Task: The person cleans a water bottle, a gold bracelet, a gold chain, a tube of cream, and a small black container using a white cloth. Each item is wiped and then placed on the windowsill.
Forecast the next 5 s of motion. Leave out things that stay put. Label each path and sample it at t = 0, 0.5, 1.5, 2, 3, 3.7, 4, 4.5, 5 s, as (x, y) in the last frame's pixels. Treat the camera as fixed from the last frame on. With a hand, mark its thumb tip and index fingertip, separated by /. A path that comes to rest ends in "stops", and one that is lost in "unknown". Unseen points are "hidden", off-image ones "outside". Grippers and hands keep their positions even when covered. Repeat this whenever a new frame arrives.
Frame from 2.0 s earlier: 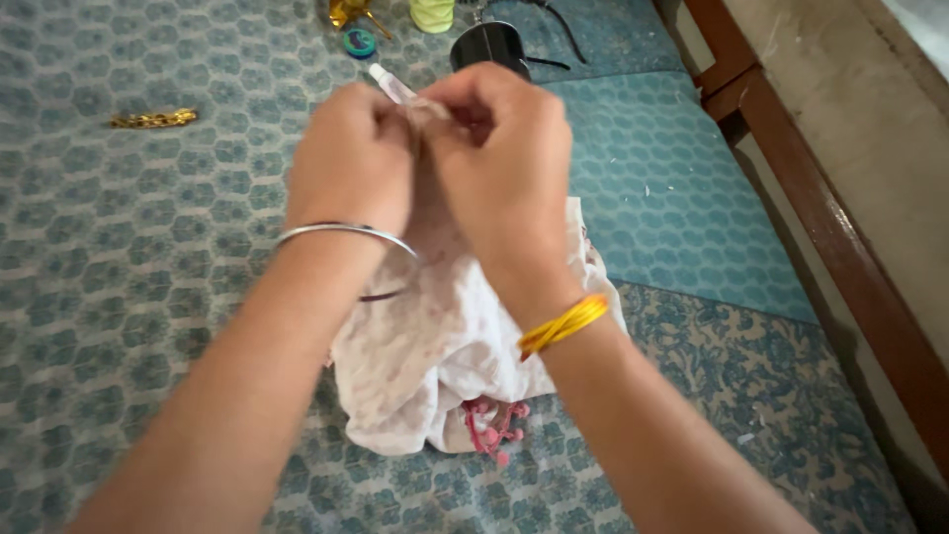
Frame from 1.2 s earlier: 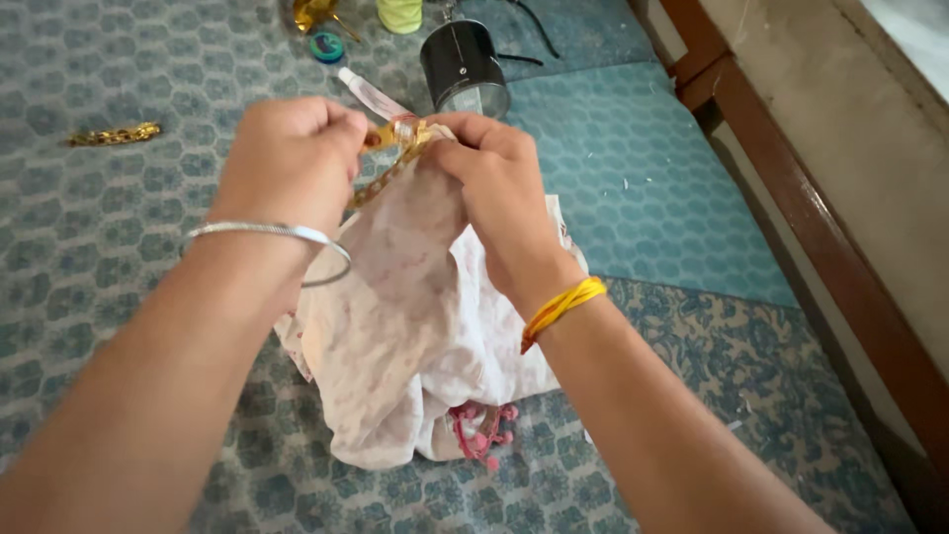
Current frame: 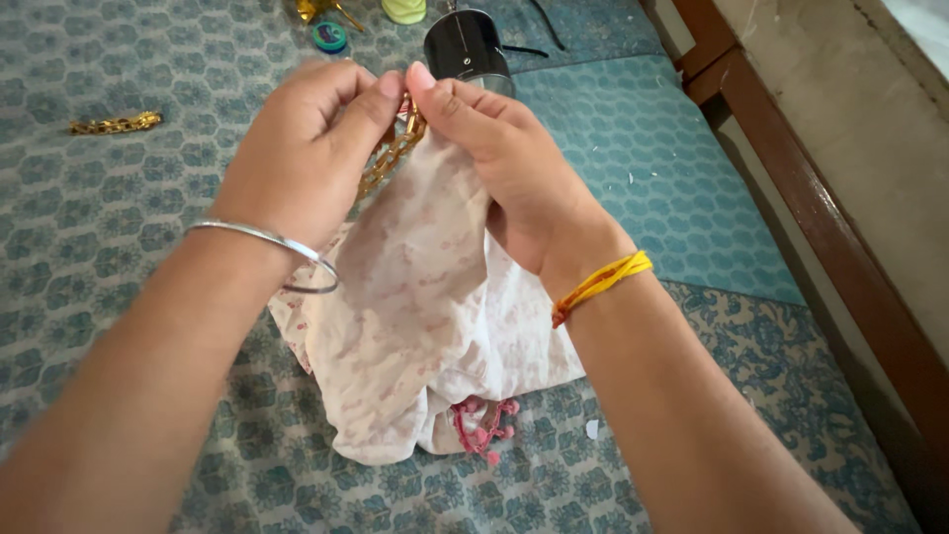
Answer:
white patterned cloth: (418, 304) (438, 284) (418, 346) (418, 322) (418, 319) (501, 291) (498, 295) (499, 292) (495, 285)
gold link bracelet: (393, 141) (399, 106) (411, 50) (399, 61) (380, 182) (397, 275) (392, 272) (383, 271) (385, 267)
left hand: (388, 90)/(379, 120) (393, 59)/(372, 98) (400, 66)/(388, 61) (401, 91)/(395, 86) (389, 180)/(379, 171) (379, 265)/(391, 253) (365, 285)/(388, 272) (353, 278)/(363, 260) (364, 275)/(360, 252)
right hand: (432, 84)/(405, 109) outside/(508, 13) (416, 107)/(421, 84) (414, 75)/(422, 48) (407, 174)/(415, 189) (413, 230)/(410, 244) (405, 230)/(413, 247) (408, 232)/(410, 245) (404, 232)/(405, 241)

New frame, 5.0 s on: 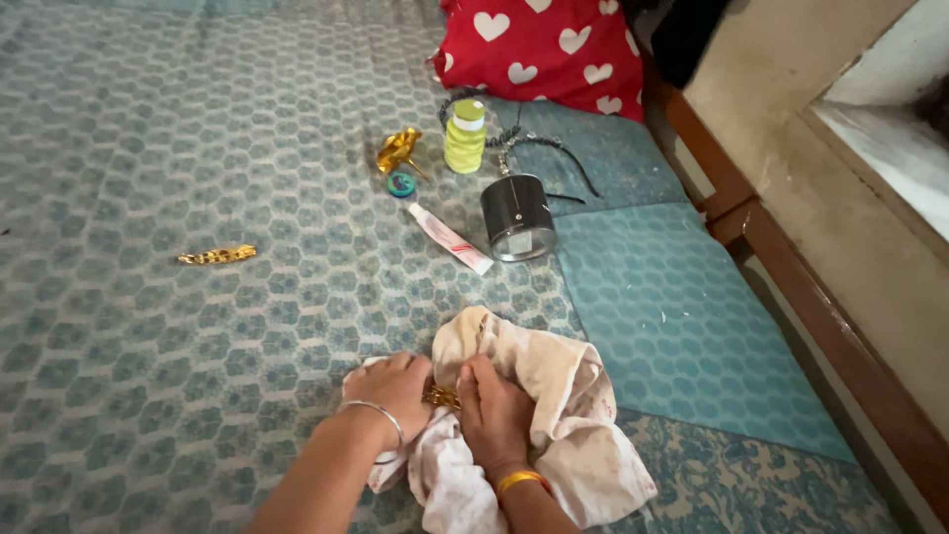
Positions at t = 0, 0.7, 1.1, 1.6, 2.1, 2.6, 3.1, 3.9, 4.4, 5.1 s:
white patterned cloth: (541, 423) (551, 419) (499, 408) (478, 420) (475, 433) (486, 423) (496, 432) stops
gold link bracelet: (443, 398) (441, 392) (436, 320) (432, 267) (441, 272) (438, 284) (433, 299) (433, 281) stops
left hand: (424, 403)/(420, 380) (425, 388)/(427, 372) (435, 323)/(431, 308) (437, 264)/(438, 269) (443, 271)/(438, 278) (430, 270)/(428, 281) (423, 272)/(433, 294) (429, 276)/(436, 265) (423, 242)/(413, 250) (429, 250)/(424, 233)
right hand: (463, 370)/(462, 376) (456, 407)/(452, 394) (464, 334)/(467, 316) (468, 274)/(477, 272) (460, 259)/(458, 252) (455, 280)/(453, 305) (440, 311)/(449, 307) (434, 290)/(433, 265) (434, 291)/(442, 268) (433, 266)/(434, 272)

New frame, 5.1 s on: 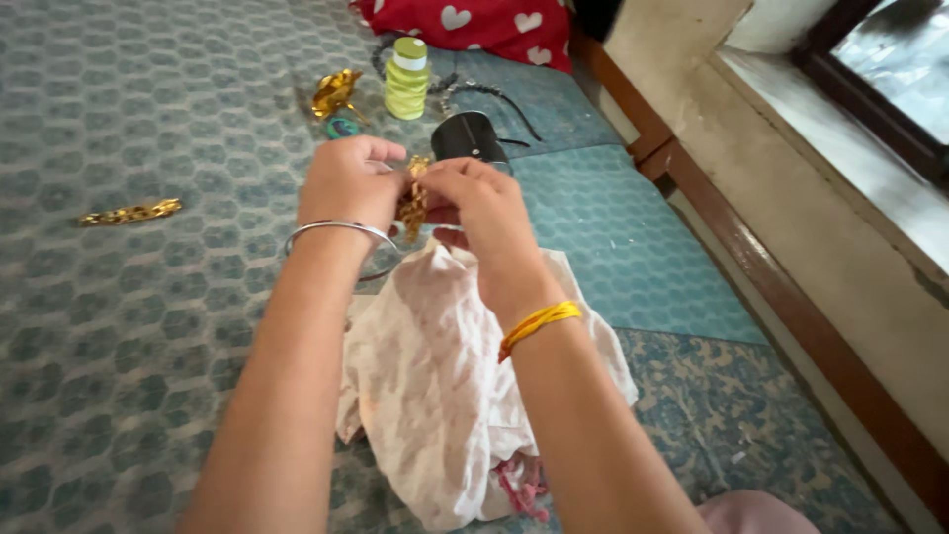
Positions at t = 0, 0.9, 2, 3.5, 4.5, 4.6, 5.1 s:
gold link bracelet: (414, 196) (590, 149) (916, 190) outside outside stops
left hand: (408, 173)/(398, 158) (603, 124)/(604, 111) outside outside (733, 128)/(736, 114) (674, 126)/(681, 108) (438, 141)/(438, 121)
right hand: (426, 174)/(426, 183) (638, 122)/(621, 130) outside outside (738, 167)/(737, 133) (687, 163)/(690, 127) (467, 163)/(465, 131)

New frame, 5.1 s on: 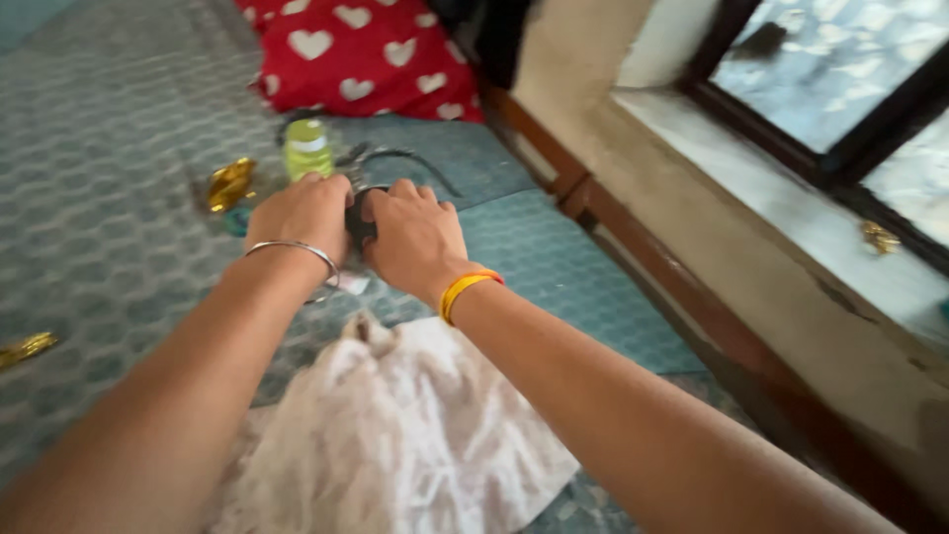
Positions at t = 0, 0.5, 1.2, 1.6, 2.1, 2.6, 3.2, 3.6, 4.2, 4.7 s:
white patterned cloth: (400, 442) (400, 442) (481, 399) (487, 395) (474, 409) (480, 418) (492, 423) (453, 438) (494, 366) (495, 402)
gold chain bracelet: (24, 350) (24, 350) (107, 356) (254, 401) (267, 387) (280, 356) (283, 339) (286, 327) (297, 324) (306, 321)
left hand: (344, 226)/(342, 206) (206, 292)/(205, 262) (132, 367)/(115, 352) (280, 395)/(276, 402) (287, 390)/(296, 377) (297, 365)/(297, 350) (328, 323)/(322, 355) (297, 295)/(306, 297) (327, 309)/(324, 319) (317, 324)/(324, 316)
right hand: (375, 247)/(369, 215) (264, 369)/(267, 334) (256, 451)/(264, 425) (309, 370)/(317, 362) (284, 394)/(303, 392) (320, 365)/(322, 359) (347, 315)/(340, 347) (307, 347)/(304, 349) (337, 324)/(329, 322) (319, 346)/(323, 323)

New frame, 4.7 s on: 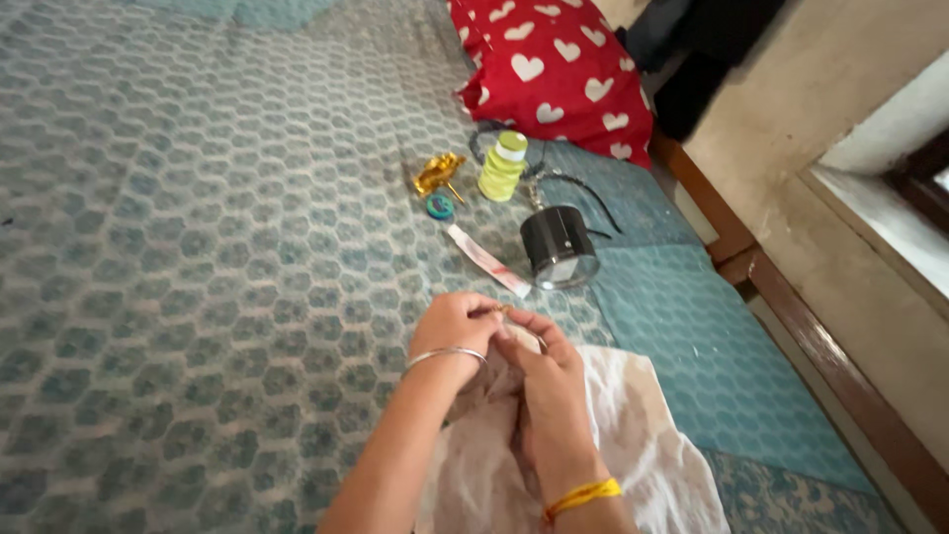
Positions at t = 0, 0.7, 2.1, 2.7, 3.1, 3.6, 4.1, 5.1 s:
white patterned cloth: (593, 445) (588, 457) (582, 467) (533, 475) (537, 477) (544, 473) (541, 499) (541, 488)
gold chain bracelet: (504, 310) (503, 317) (517, 337) (496, 318) (523, 301) (540, 278) (573, 303) hidden
left hand: (495, 316)/(497, 310) (496, 321)/(493, 318) (522, 349)/(496, 344) (493, 321)/(486, 321) (505, 307)/(512, 296) (534, 290)/(519, 290) (566, 304)/(557, 296) (563, 355)/(578, 325)
right hand: (507, 335)/(511, 317) (501, 341)/(504, 348) (517, 354)/(522, 341) (508, 333)/(518, 328) (524, 322)/(520, 318) (572, 303)/(571, 302) (584, 314)/(575, 304) (579, 324)/(573, 303)

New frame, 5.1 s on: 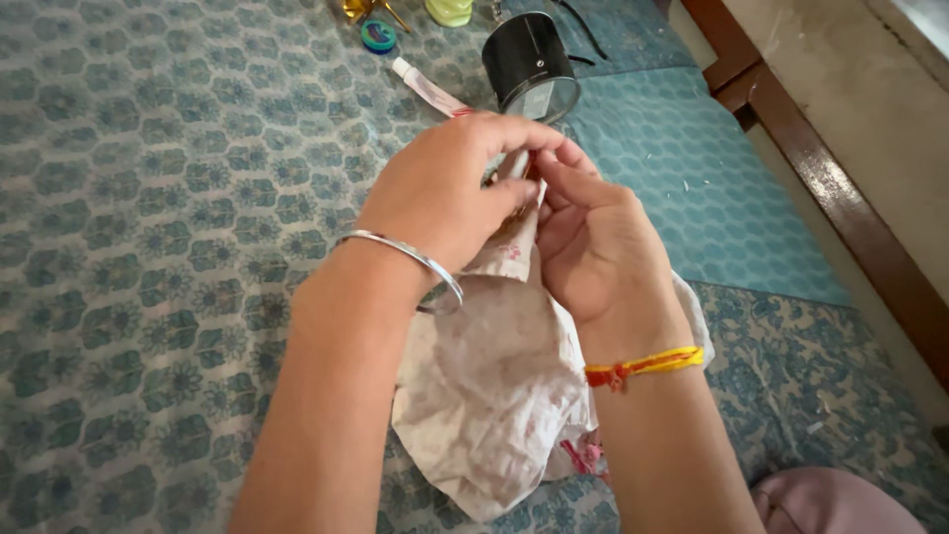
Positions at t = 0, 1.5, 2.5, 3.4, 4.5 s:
white patterned cloth: (512, 356) (518, 355) (527, 341) (514, 364) (512, 358)
gold chain bracelet: hidden (537, 162) (550, 146) (545, 176) (524, 132)
left hand: (530, 199)/(549, 156) (570, 134)/(538, 154) (539, 120)/(517, 159) (558, 138)/(524, 171) (508, 120)/(474, 149)
right hand: (551, 157)/(543, 131) (554, 200)/(567, 175) (593, 141)/(618, 120) (539, 167)/(541, 150) (519, 178)/(516, 153)

